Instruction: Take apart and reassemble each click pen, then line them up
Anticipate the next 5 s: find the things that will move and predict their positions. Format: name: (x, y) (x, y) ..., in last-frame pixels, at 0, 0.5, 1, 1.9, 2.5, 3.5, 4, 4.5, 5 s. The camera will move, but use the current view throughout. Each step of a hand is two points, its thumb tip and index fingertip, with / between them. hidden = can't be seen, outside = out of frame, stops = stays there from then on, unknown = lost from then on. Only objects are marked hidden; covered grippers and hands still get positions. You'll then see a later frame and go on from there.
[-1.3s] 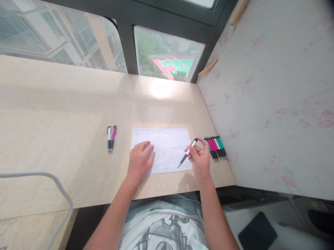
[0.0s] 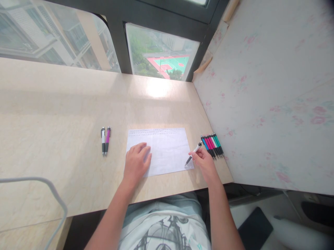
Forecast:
white click pen with black grip: (194, 153) (193, 152) (201, 145) (202, 144) (202, 144) (205, 149) stops
black pen grip section: (106, 148) (106, 148) (106, 148) (106, 148) (106, 148) (106, 148) (106, 148) (106, 148) (114, 148)
left hand: (149, 154)/(151, 149) (149, 154)/(151, 149) (149, 155)/(151, 149) (149, 154)/(151, 150) (148, 154)/(150, 150) (149, 154)/(151, 150) (145, 154)/(149, 150) (97, 149)/(98, 146) (111, 144)/(108, 145)
right hand: (191, 153)/(192, 152) (193, 153)/(191, 149) (203, 149)/(203, 149) (207, 149)/(206, 150) (207, 150)/(206, 150) (204, 150)/(204, 151) (182, 153)/(181, 156) (185, 153)/(185, 155) (186, 153)/(185, 154)

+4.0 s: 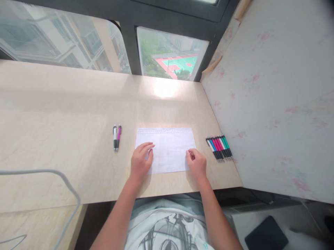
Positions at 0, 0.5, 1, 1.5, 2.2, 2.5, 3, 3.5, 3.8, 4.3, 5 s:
purple click pen barrel: (119, 133) (119, 133) (118, 135) (125, 131) (160, 151) (162, 152) (170, 159) (168, 160) (168, 158) (162, 155) (159, 156)
black pen grip section: (117, 144) (117, 144) (123, 145) (129, 146) (174, 155) (176, 154) (181, 158) (181, 158) (184, 157) (177, 156) (175, 156)
left hand: (151, 152)/(154, 148) (106, 145)/(107, 142) (119, 141)/(116, 142) (128, 140)/(127, 142) (168, 155)/(167, 151) (163, 153)/(165, 151) (173, 162)/(175, 157) (171, 159)/(174, 157) (169, 156)/(172, 156) (162, 153)/(166, 154) (160, 153)/(164, 154)
right hand: (187, 152)/(185, 155) (190, 152)/(190, 154) (190, 152)/(190, 154) (193, 152)/(192, 153) (179, 157)/(177, 158) (184, 154)/(181, 157) (186, 151)/(182, 167) (185, 152)/(183, 168) (186, 153)/(183, 169) (177, 156)/(176, 160) (179, 157)/(178, 158)

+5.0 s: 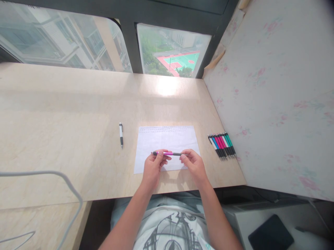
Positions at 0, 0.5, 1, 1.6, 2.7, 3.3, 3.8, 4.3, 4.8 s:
purple click pen barrel: (162, 153) (161, 155) (162, 155) (163, 157) (162, 155) (162, 154) (160, 149) (157, 146) (157, 146)
black pen grip section: (178, 154) (177, 155) (177, 154) (179, 158) (179, 157) (179, 155) (181, 150) (192, 144) (188, 139)
left hand: (163, 151)/(167, 152) (162, 154)/(166, 154) (161, 154)/(164, 153) (165, 156)/(167, 155) (163, 155)/(165, 153) (161, 153)/(164, 151) (163, 151)/(162, 147) (159, 148)/(158, 144) (159, 148)/(158, 145)
right hand: (182, 156)/(182, 156) (182, 155)/(180, 158) (183, 151)/(184, 161) (186, 153)/(183, 162) (184, 155)/(182, 154) (184, 157)/(184, 154) (187, 153)/(186, 150) (196, 148)/(198, 144) (190, 143)/(189, 142)

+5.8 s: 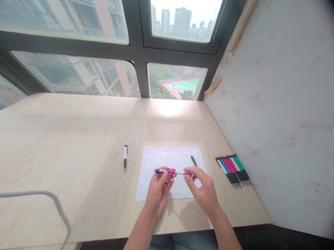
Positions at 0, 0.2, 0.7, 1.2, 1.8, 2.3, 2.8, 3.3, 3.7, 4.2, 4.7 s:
thin ink refill: (179, 174) (180, 174) (180, 175) (177, 173) (178, 172) (178, 172) (185, 177) (187, 163) stops
small metal spring: (185, 174) (184, 174) (187, 177) (191, 164) stops
right hand: (188, 177)/(184, 173) (187, 176)/(182, 176) (188, 177)/(185, 181) (192, 164)/(190, 164) (190, 161)/(187, 161) (192, 162)/(189, 163) (195, 181)/(192, 184) (191, 169)/(189, 170) (189, 173)/(184, 175) (179, 175)/(176, 178) (177, 178)/(175, 176)

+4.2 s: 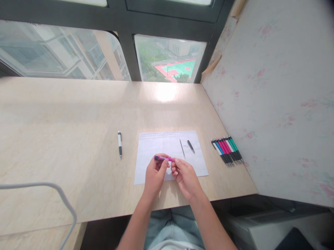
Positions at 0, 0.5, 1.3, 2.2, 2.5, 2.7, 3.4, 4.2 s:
purple click pen barrel: (164, 159) (163, 159) (157, 157) (164, 159) (163, 157) (164, 158) (169, 159) (172, 149)
small white plastic click piece: hidden (172, 162) (182, 150) (177, 149) stops
left hand: (169, 160)/(168, 158) (168, 160)/(167, 158) (160, 158)/(161, 156) (167, 163)/(166, 153) (166, 162)/(157, 148) (166, 162)/(159, 151) (169, 162)/(163, 151) (167, 164)/(169, 165)
right hand: (175, 160)/(172, 162) (172, 162)/(171, 160) (185, 153)/(183, 152) (169, 162)/(168, 162) (169, 164)/(168, 164) (169, 166)/(169, 168) (175, 168)/(173, 169) (184, 167)/(181, 172)

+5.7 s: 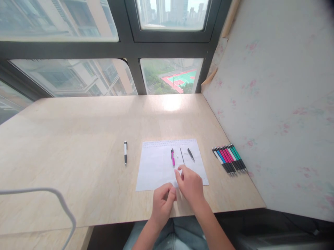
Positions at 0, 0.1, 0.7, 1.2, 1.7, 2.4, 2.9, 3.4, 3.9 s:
purple click pen barrel: (173, 158) (173, 158) (166, 170) (161, 168) (163, 167) (166, 168) (166, 169) (164, 167) (164, 165)
small white plastic click piece: (177, 156) (177, 156) (177, 156) (177, 158) (175, 163) (174, 169) (171, 171) hidden hidden
left hand: (174, 188)/(174, 202) (172, 188)/(173, 201) (163, 170)/(165, 168) (155, 167)/(158, 166) (160, 168)/(161, 165) (165, 170)/(164, 166) (164, 170)/(165, 167) (162, 168)/(162, 165) (163, 167)/(163, 164)
right hand: (177, 171)/(178, 172) (175, 165)/(177, 165) (172, 174)/(172, 175) (180, 158)/(179, 155) (176, 163)/(175, 165) (176, 171)/(174, 171) (173, 173)/(172, 174) (187, 163)/(186, 158) (186, 166)/(183, 163)

